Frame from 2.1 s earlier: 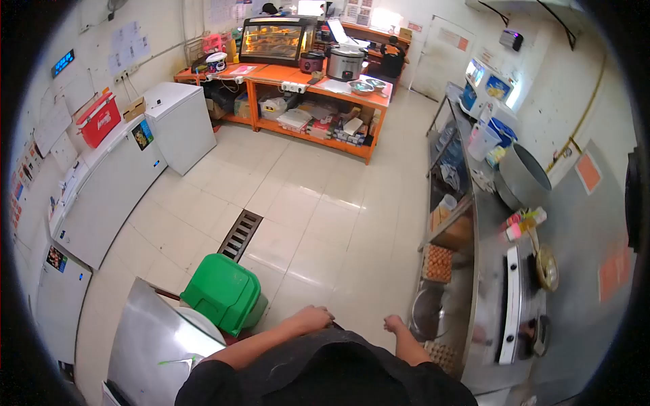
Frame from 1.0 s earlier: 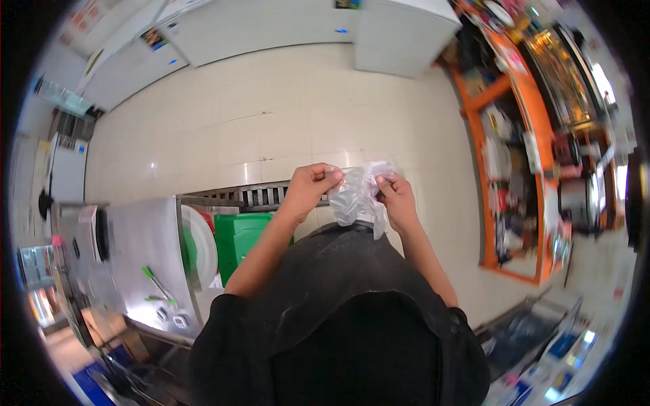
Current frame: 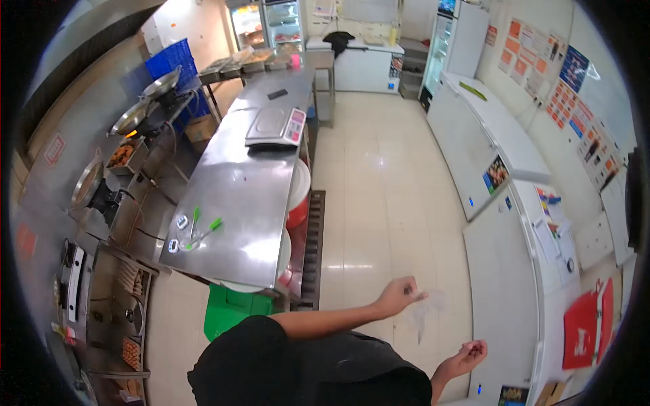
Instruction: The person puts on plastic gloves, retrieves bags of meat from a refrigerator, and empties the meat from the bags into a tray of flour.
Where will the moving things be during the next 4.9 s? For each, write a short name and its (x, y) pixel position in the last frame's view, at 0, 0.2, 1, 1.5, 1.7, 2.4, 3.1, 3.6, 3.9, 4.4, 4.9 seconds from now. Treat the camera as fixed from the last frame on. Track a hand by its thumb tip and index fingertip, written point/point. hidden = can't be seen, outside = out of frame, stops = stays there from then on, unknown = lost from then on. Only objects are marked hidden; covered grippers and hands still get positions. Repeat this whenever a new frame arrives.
clear plastic glove: (427, 310) (446, 256) (420, 114) (410, 78) (402, 60) (381, 41) (368, 34) (344, 33) (336, 30) (319, 22) (305, 26)
left hand: (427, 295)/(412, 295) (452, 250)/(434, 252) (411, 113)/(410, 112) (409, 78)/(408, 76) (404, 65)/(402, 63) (386, 42)/(385, 43) (373, 33)/(372, 33) (353, 30)/(351, 30) (344, 26)/(343, 26) (325, 24)/(323, 23) (310, 26)/(309, 26)
right hand: (469, 346)/(479, 341) (450, 265)/(452, 264) (425, 111)/(424, 105) (410, 81)/(407, 80) (404, 63)/(402, 62) (383, 42)/(381, 43) (369, 37)/(366, 36) (344, 37)/(341, 37) (336, 35)/(331, 35) (322, 20)/(315, 23) (305, 24)/(300, 27)

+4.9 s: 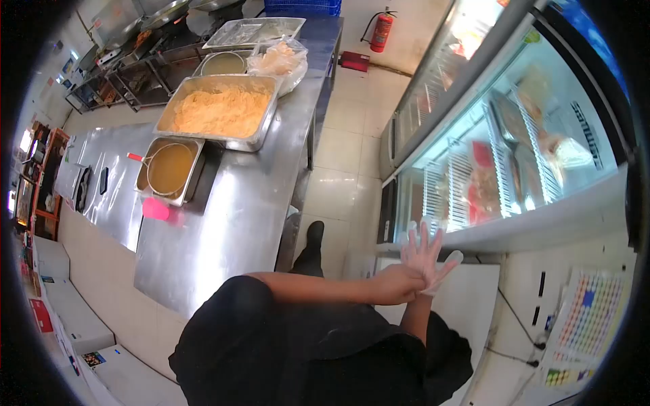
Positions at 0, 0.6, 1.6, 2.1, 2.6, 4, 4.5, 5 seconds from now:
glass refrigerator door: (445, 73) (445, 73) (445, 73) (445, 73) (484, 74) (361, 97) (347, 107) (343, 122)
clear plastic glove: (428, 259) (427, 106) hidden hidden hidden hidden hidden hidden
left hand: (413, 294)/(418, 289) (407, 121)/(410, 118) (402, 46)/(406, 44) (419, 47)/(423, 49) (420, 43)/(420, 45) (425, 57)/(425, 57) (425, 98)/(423, 103) (400, 86)/(398, 89)
right hand: (458, 260)/(440, 227) (446, 102)/(441, 98) (410, 1)/outside (433, 5)/(443, 1) (440, 7)/(451, 5) (362, 7)/(359, 17) (348, 4)/(353, 16) (330, 12)/(342, 23)

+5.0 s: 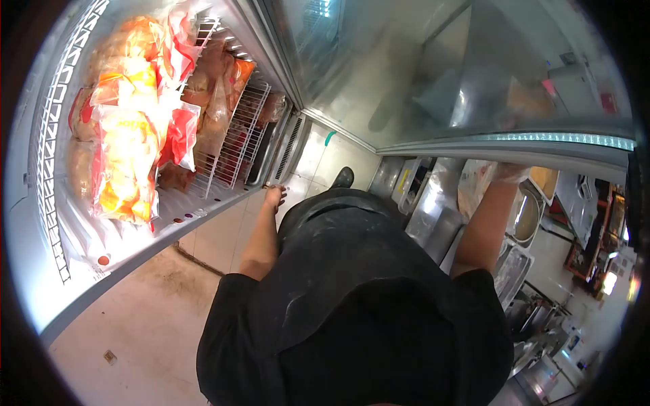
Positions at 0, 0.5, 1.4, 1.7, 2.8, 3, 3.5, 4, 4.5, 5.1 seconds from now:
glass refrigerator door: (437, 71) (433, 13) outside outside (427, 34) (423, 39) (421, 39) (420, 27) (473, 20) (473, 20)
clear bag of raw meat: hidden hidden hidden hidden hidden hidden hidden hidden (209, 136) (272, 143)
left hand: (282, 185)/(284, 185) (271, 172)/(275, 174) (234, 106)/(211, 100) (226, 97)/(209, 102) (199, 108)/(185, 109) (197, 106)/(184, 107) (200, 97)/(188, 95) (193, 103)/(183, 98) (202, 145)/(199, 132) (256, 166)/(258, 144)
right hand: (545, 131)/(523, 113) (536, 133)/(520, 109) (542, 152)/(521, 123) (532, 135)/(526, 122) (519, 110)/(512, 97) (517, 109)/(509, 96) (512, 101)/(504, 89) (512, 95)/(503, 85) (492, 145)/(502, 134) (302, 107)/(285, 102)

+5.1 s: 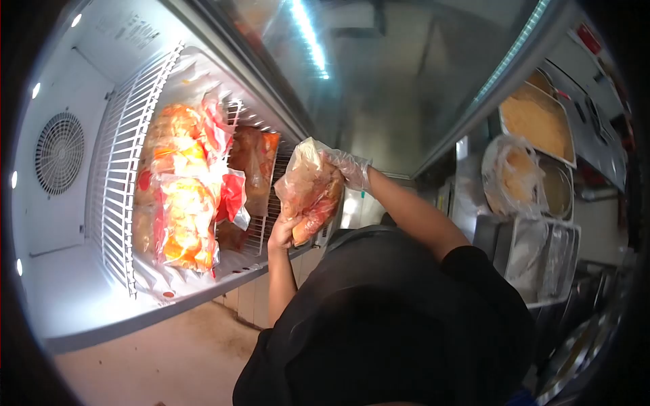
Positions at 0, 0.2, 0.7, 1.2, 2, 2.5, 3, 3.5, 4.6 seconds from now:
clear bag of raw meat: (308, 193) (331, 202) (450, 245) (489, 265) (487, 266) (482, 269) (483, 277) (480, 282) (495, 289)
left hand: (299, 215)/(297, 198) (320, 225)/(328, 212) (415, 251)/(427, 236) (482, 263)/(485, 254) (498, 286)/(488, 281) (483, 281)/(487, 275) (473, 285)/(488, 279) (481, 301)/(493, 291) (501, 296)/(508, 292)
right hand: (322, 156)/(310, 157) (359, 185)/(353, 174) (479, 253)/(473, 248) (493, 274)/(502, 269) (488, 275)/(487, 273) (491, 278)/(486, 277) (498, 293)/(496, 287) (487, 288)/(487, 286) (485, 301)/(492, 289)

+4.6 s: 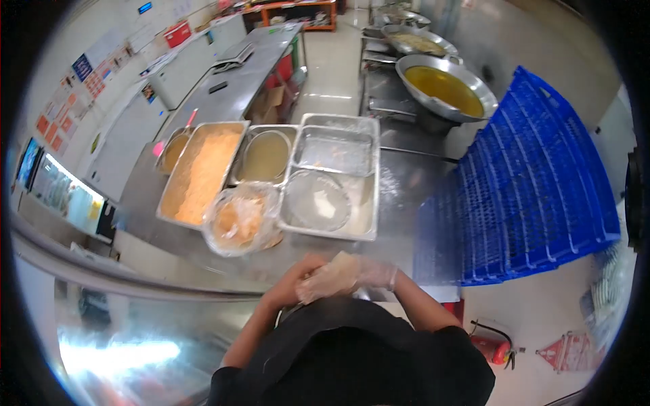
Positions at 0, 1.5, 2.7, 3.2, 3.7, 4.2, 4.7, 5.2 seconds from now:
clear bag of raw meat: (329, 279) (269, 278) (281, 276) (294, 260) (306, 262) (303, 262) (304, 260) (305, 266)
shallow steel tray: (333, 150) (332, 152) (251, 163) stops
crumpled clear plastic bag: hidden hidden (339, 138) (339, 138) (339, 138) (345, 134) (415, 210) (419, 225)
left hand: (326, 286)/(327, 271) (263, 297)/(255, 291) (274, 286)/(265, 281) (279, 267)/(275, 258) (302, 287)/(303, 275) (299, 292)/(304, 277) (300, 287)/(306, 275) (310, 297)/(317, 279)
right hand: (347, 280)/(339, 266) (347, 165)/(340, 169) (272, 253)/(273, 252) (306, 258)/(319, 254) (337, 194)/(339, 192) (356, 132)/(354, 131) (425, 216)/(424, 218) (322, 278)/(322, 275)

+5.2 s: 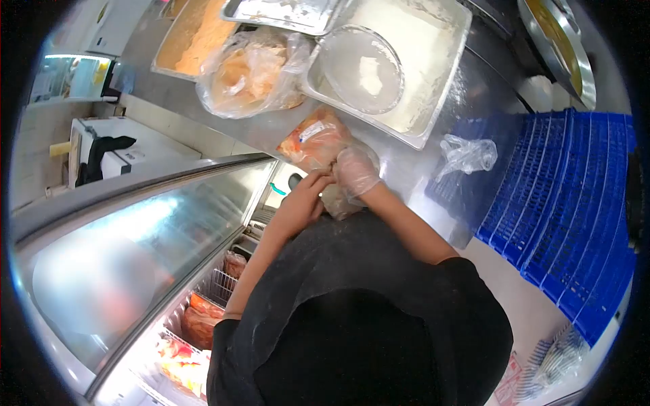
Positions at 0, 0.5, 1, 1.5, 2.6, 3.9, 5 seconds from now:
clear bag of raw meat: (323, 152) (317, 153) (325, 156) (325, 156) (325, 156) (323, 151) (319, 135)
piece of raw chicken: hidden hidden (368, 162) (407, 185) (407, 177) (356, 156) hidden
left hand: (318, 200)/(334, 181) (257, 228)/(256, 206) (265, 223)/(266, 209) (291, 198)/(299, 186) (292, 194)/(299, 183) (326, 197)/(321, 171) (304, 138)/(279, 136)
right hand: (340, 171)/(341, 166) (336, 169)/(335, 160) (368, 163)/(374, 151) (417, 208)/(421, 165) (411, 188)/(410, 160) (346, 179)/(348, 172) (310, 147)/(305, 139)

